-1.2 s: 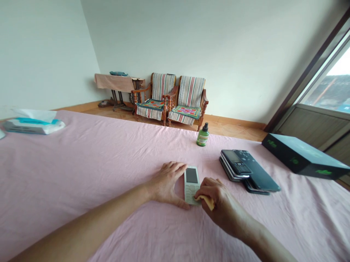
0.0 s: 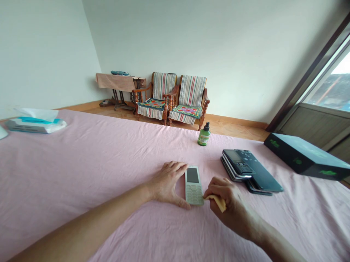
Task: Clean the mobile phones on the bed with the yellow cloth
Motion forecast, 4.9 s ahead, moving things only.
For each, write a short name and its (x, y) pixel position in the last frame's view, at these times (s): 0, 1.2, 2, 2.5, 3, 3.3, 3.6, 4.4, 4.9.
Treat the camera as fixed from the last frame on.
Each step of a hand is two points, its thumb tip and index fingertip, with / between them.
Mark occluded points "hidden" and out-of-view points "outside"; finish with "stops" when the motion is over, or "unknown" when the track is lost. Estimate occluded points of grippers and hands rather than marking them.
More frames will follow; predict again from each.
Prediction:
yellow cloth: (218, 202) (210, 205) (207, 205) (202, 205) (205, 205) (202, 205) (203, 205) (217, 202) (222, 198)
right hand: (215, 200)/(203, 204) (206, 204)/(194, 208) (201, 203)/(191, 208) (198, 202)/(188, 209) (199, 202)/(189, 208) (196, 201)/(188, 208) (195, 201)/(187, 207) (213, 202)/(202, 207) (218, 198)/(208, 203)

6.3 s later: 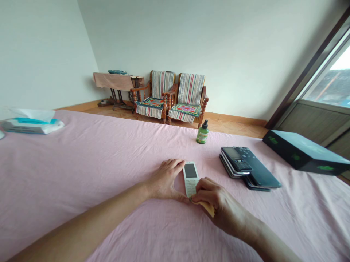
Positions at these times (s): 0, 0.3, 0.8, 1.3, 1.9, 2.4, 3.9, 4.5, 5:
yellow cloth: (207, 207) (204, 207) (208, 204) (212, 203) (212, 196) (210, 205) (210, 190) (208, 197) (207, 197)
left hand: (190, 204)/(189, 163) (190, 202)/(189, 163) (190, 202)/(189, 164) (191, 204)/(189, 163) (192, 203)/(190, 162) (193, 203)/(196, 168) stops
right hand: (197, 199)/(192, 209) (196, 201)/(191, 209) (198, 198)/(189, 202) (205, 198)/(197, 204) (206, 194)/(196, 193) (200, 197)/(192, 203) (208, 188)/(197, 187) (203, 192)/(193, 196) (204, 195)/(194, 197)

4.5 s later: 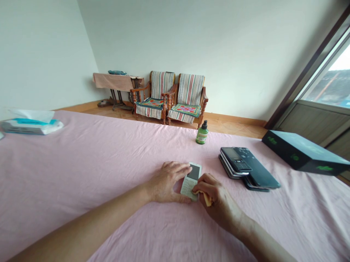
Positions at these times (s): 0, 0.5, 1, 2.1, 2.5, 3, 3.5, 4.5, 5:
yellow cloth: (207, 198) (206, 197) (203, 194) (205, 196) (205, 194) (201, 196) (199, 196) (202, 192) (207, 192)
right hand: (202, 192)/(193, 196) (203, 195)/(193, 198) (199, 191)/(189, 190) (201, 190)/(191, 193) (202, 191)/(192, 193) (198, 189)/(189, 191) (194, 188)/(186, 190) (199, 185)/(191, 189) (202, 187)/(194, 188)

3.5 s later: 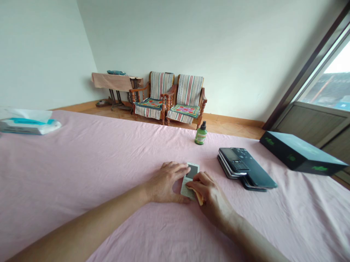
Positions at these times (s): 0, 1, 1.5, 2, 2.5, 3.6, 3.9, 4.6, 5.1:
white keypad phone: (189, 181) (190, 182) (190, 182) (190, 182) (190, 181) (187, 179) (189, 169) (184, 162) (188, 171)
yellow cloth: (198, 196) (201, 192) (206, 192) (203, 192) (198, 193) (211, 183) (210, 181) (209, 184) (214, 180)
left hand: (190, 204)/(193, 171) (190, 205)/(193, 170) (191, 205)/(193, 170) (191, 206)/(193, 170) (190, 205)/(193, 170) (187, 203)/(190, 176) (183, 181)/(180, 183) (177, 171)/(176, 177) (175, 180)/(186, 173)
right hand: (193, 189)/(185, 190) (197, 186)/(190, 189) (201, 187)/(192, 188) (198, 185)/(190, 184) (194, 188)/(188, 187) (201, 177)/(195, 176) (200, 177)/(195, 176) (198, 178)/(193, 180) (203, 171)/(198, 174)

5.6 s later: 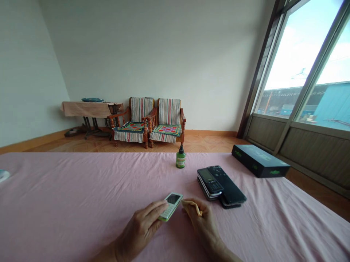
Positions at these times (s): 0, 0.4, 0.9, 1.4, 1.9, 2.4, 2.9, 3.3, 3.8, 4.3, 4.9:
white keypad phone: (170, 207) (166, 199) (189, 180) (213, 177) (213, 180) (213, 179) (213, 181) (210, 180) (208, 180) (204, 182) (209, 180)
yellow cloth: (196, 207) (201, 241) (208, 249) stops
black keypad phone: (209, 180) (209, 180) (209, 180) hidden hidden hidden hidden (207, 183) (205, 183) (202, 184) (206, 183)
left hand: (161, 217)/(171, 206) (158, 206)/(161, 198) (183, 185)/(186, 177) (214, 185)/(219, 181) (218, 193)/(217, 182) (219, 191)/(212, 174) (192, 203)/(192, 196) (168, 221)/(170, 214) (166, 221)/(170, 217) (167, 223)/(171, 220) (169, 221)/(171, 218)
right hand: (185, 201)/(181, 206) (198, 231)/(190, 228) (217, 225)/(209, 214) (219, 212)/(214, 222) (218, 214)/(216, 228) (216, 213)/(216, 229) (225, 205)/(224, 199) (208, 184)/(215, 171) (210, 185)/(215, 175) (208, 187)/(212, 175) (209, 186)/(217, 175)

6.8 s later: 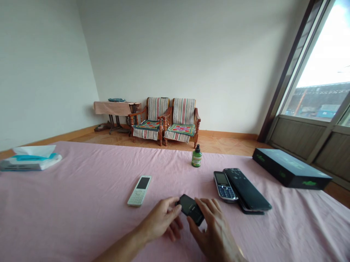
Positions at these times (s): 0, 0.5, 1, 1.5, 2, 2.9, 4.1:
black keypad phone: (191, 209) (179, 204) (137, 183) (141, 186) (145, 185) (146, 182) (146, 182)
blue and silver keypad phone: (225, 186) (225, 186) (225, 186) (225, 186) (225, 186) (225, 185) (140, 184)
left hand: (184, 204)/(184, 204) (173, 195)/(166, 185) (145, 174)/(143, 173) (142, 180)/(138, 173) (144, 191)/(144, 173) (149, 186)/(146, 168) (144, 171)/(144, 170)
right hand: (193, 216)/(192, 201) (184, 226)/(184, 202) (191, 220)/(186, 207) (193, 221)/(186, 210) (193, 220)/(184, 215) (219, 192)/(223, 180) (193, 217)/(187, 202)

